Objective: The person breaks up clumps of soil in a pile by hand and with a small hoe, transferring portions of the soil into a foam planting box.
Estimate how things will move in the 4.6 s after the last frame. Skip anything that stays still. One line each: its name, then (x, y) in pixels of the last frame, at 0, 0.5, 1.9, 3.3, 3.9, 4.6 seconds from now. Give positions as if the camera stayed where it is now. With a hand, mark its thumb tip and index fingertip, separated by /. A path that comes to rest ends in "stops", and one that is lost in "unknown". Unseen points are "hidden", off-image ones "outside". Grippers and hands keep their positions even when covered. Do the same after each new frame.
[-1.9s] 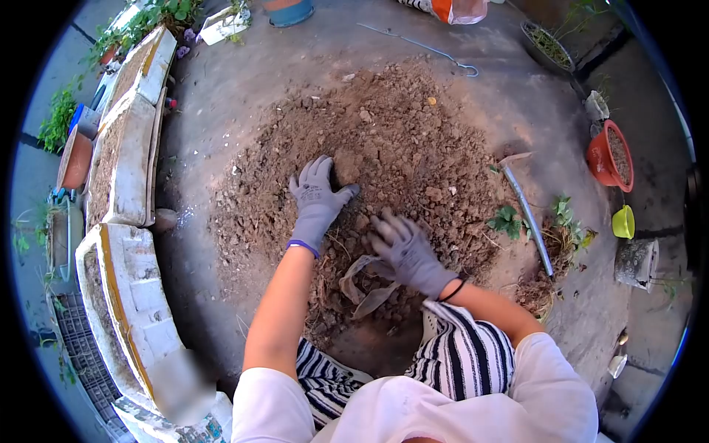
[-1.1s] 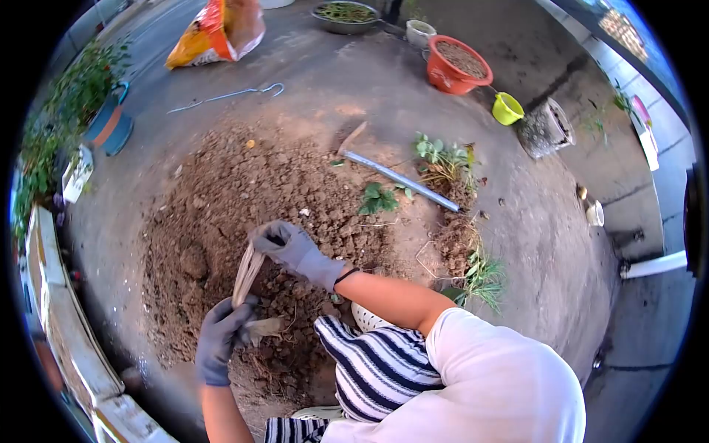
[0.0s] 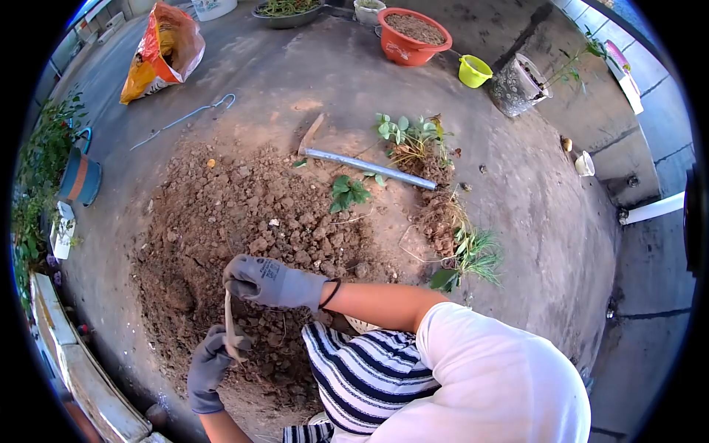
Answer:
small hoe with metal handle: (361, 165) (361, 165) (361, 165) (139, 115) (167, 325) (308, 288)
left hand: (238, 351)/(243, 337) (229, 319)/(237, 310) (286, 309)/(273, 277) (183, 317)/(173, 307) (180, 331)/(170, 321) (237, 411)/(230, 416)
right hand: (237, 289)/(229, 280) (242, 308)/(237, 301) (432, 179)/(432, 174) (131, 198)/(139, 160) (230, 334)/(208, 306) (374, 272)/(379, 268)

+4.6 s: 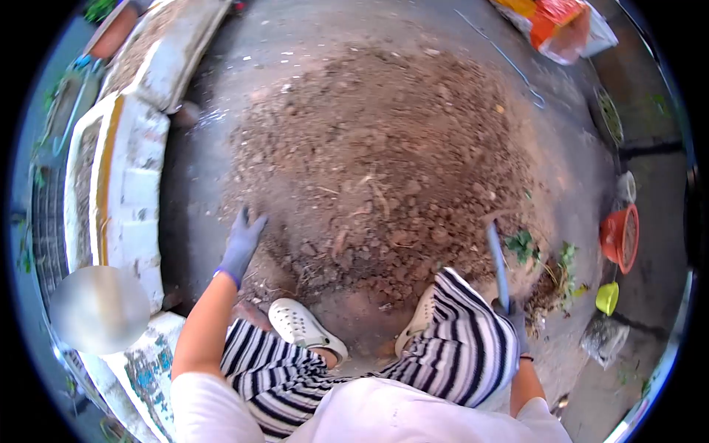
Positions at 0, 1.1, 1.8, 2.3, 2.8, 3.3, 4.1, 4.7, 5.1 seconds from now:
small hoe with metal handle: (498, 266) (488, 309) stops
left hand: (263, 216)/(244, 205) (391, 237)/(408, 235) (406, 126)/(424, 126) (283, 169)/(269, 164) (305, 197)/(302, 197) (339, 174)/(349, 169) (301, 190)/(290, 189) (331, 172)/(342, 172) (332, 168)/(343, 170)
right hand: (495, 303)/(498, 304) (480, 231)/(486, 224) (460, 126)/(460, 115) (524, 187)/(527, 180) (513, 184)/(502, 178) (486, 155)/(465, 150) (512, 223)/(512, 215) (483, 186)/(462, 193) (454, 178)/(430, 182)

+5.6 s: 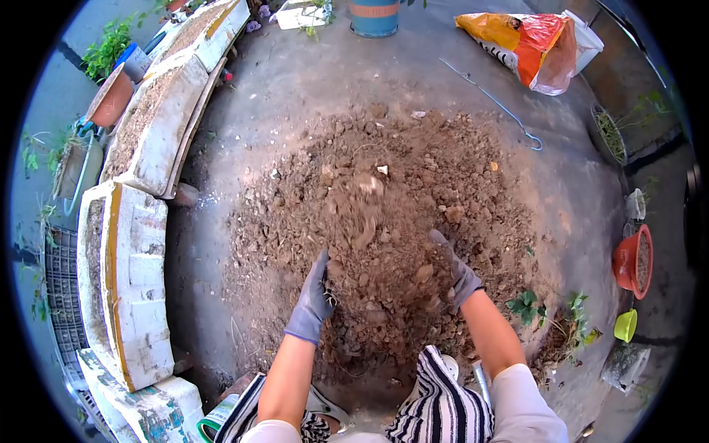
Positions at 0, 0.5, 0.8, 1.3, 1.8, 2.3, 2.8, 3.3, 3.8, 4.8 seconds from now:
small hoe with metal handle: (482, 380) (482, 380) (482, 380) (482, 380) (482, 380) (482, 380) (482, 380) (482, 380) (482, 372) (483, 360)
brown bark-like scrap: hidden hidden hidden (413, 277) (429, 277) (464, 271) (481, 279) (469, 280) (426, 266) hidden
left hand: (325, 253)/(342, 249) (344, 258)/(358, 250) (335, 256)/(346, 259) (375, 253)/(363, 240) (387, 253)/(376, 227) (336, 237)/(332, 221) (342, 234)/(339, 217) (366, 240)/(362, 219) (440, 270)/(414, 227) (120, 235)/(110, 214)
right hand: (432, 235)/(407, 239) (464, 226)/(443, 210) (437, 262)/(438, 243) (412, 251)/(408, 234) (455, 240)/(423, 227) (466, 275)/(468, 259) (482, 288)/(487, 271) (476, 290)/(472, 281) (425, 293)/(425, 263) (476, 389)/(492, 380)

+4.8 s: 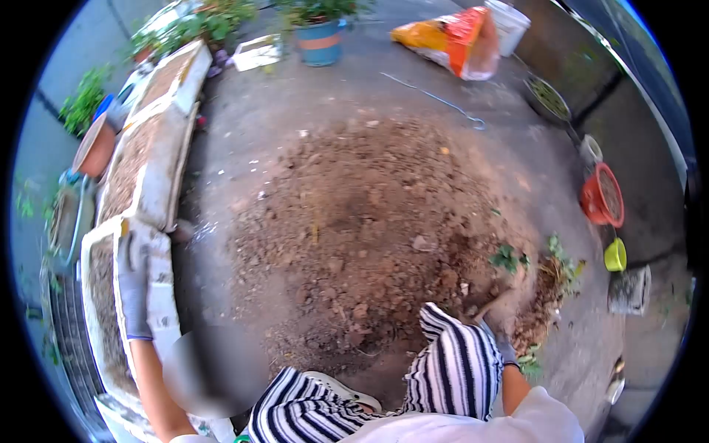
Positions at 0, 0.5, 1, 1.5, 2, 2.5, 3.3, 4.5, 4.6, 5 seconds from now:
small hoe with metal handle: (485, 318) (509, 340) (508, 304) (477, 229) (403, 231) (417, 213) (431, 234) (488, 276) (486, 275) (487, 287)
left hand: (141, 251)/(129, 234) (462, 263)/(461, 239) (476, 265)/(482, 239) (396, 232)/(381, 193) (385, 235)/(357, 202) (376, 249)/(349, 210) (349, 224)/(334, 184) (347, 199)/(347, 174) (348, 220)/(346, 186) (337, 230)/(335, 192)
right hand: (488, 344)/(500, 333) (488, 329)/(500, 317) (500, 320)/(493, 320) (469, 254)/(463, 241) (415, 248)/(416, 239) (424, 236)/(428, 223) (434, 263)/(439, 249) (479, 293)/(483, 289) (478, 292)/(482, 288) (482, 303)/(485, 303)

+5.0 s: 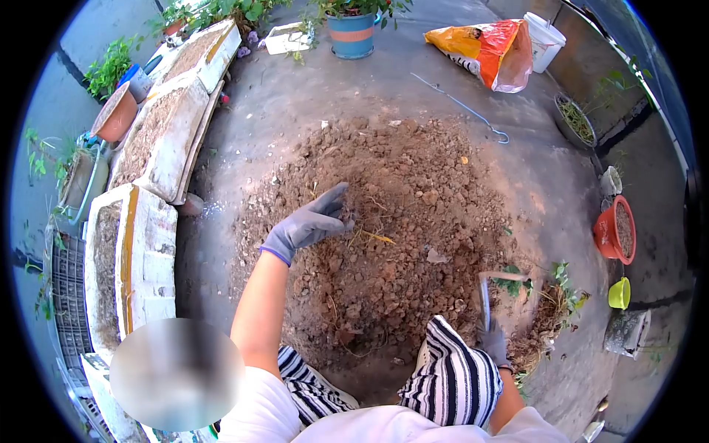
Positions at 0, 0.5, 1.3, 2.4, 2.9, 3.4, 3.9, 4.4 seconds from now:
small hoe with metal handle: (485, 307) (480, 324) (493, 315) stops
thin yellow twig: (378, 237) (378, 237) (392, 270) (80, 254) hidden hidden hidden hidden
left hand: (340, 227)/(345, 188) (343, 172)/(349, 156) (387, 259)/(388, 243) (83, 258)/(80, 249) (108, 279)/(102, 267) (128, 248)/(123, 233) (140, 266)/(140, 245) (148, 333)/(155, 314)
right hand: (478, 322)/(481, 322) (480, 339)/(488, 331) (421, 288)/(423, 271) (441, 276)/(436, 263) (444, 259)/(441, 258) (464, 234)/(461, 235) (446, 237)/(444, 235) (426, 231)/(423, 220)

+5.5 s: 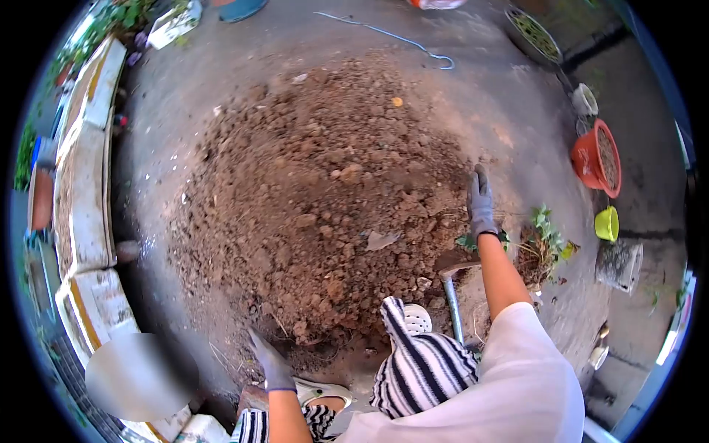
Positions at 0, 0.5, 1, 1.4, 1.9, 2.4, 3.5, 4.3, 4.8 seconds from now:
small hoe with metal handle: (453, 305) (453, 305) (453, 305) (453, 305) (457, 301) (504, 289) (486, 351) stops
green leafy sprig: (472, 241) (472, 241) (461, 246) (583, 201) (499, 228) stops
left hand: (248, 325)/(248, 323) (316, 320)/(284, 289) (299, 261)/(269, 246) (289, 259)/(267, 244) (287, 260)/(268, 246) (284, 261)/(263, 246) (321, 233)/(308, 214) (246, 233)/(240, 222) (255, 222)/(237, 204)
right hand: (471, 178)/(474, 168) (359, 226)/(359, 210) (464, 239)/(467, 213) (590, 179)/(605, 173) (448, 305)/(457, 303) (492, 300)/(496, 298) (347, 233)/(346, 208) (387, 130)/(381, 123) (372, 149)/(365, 129)

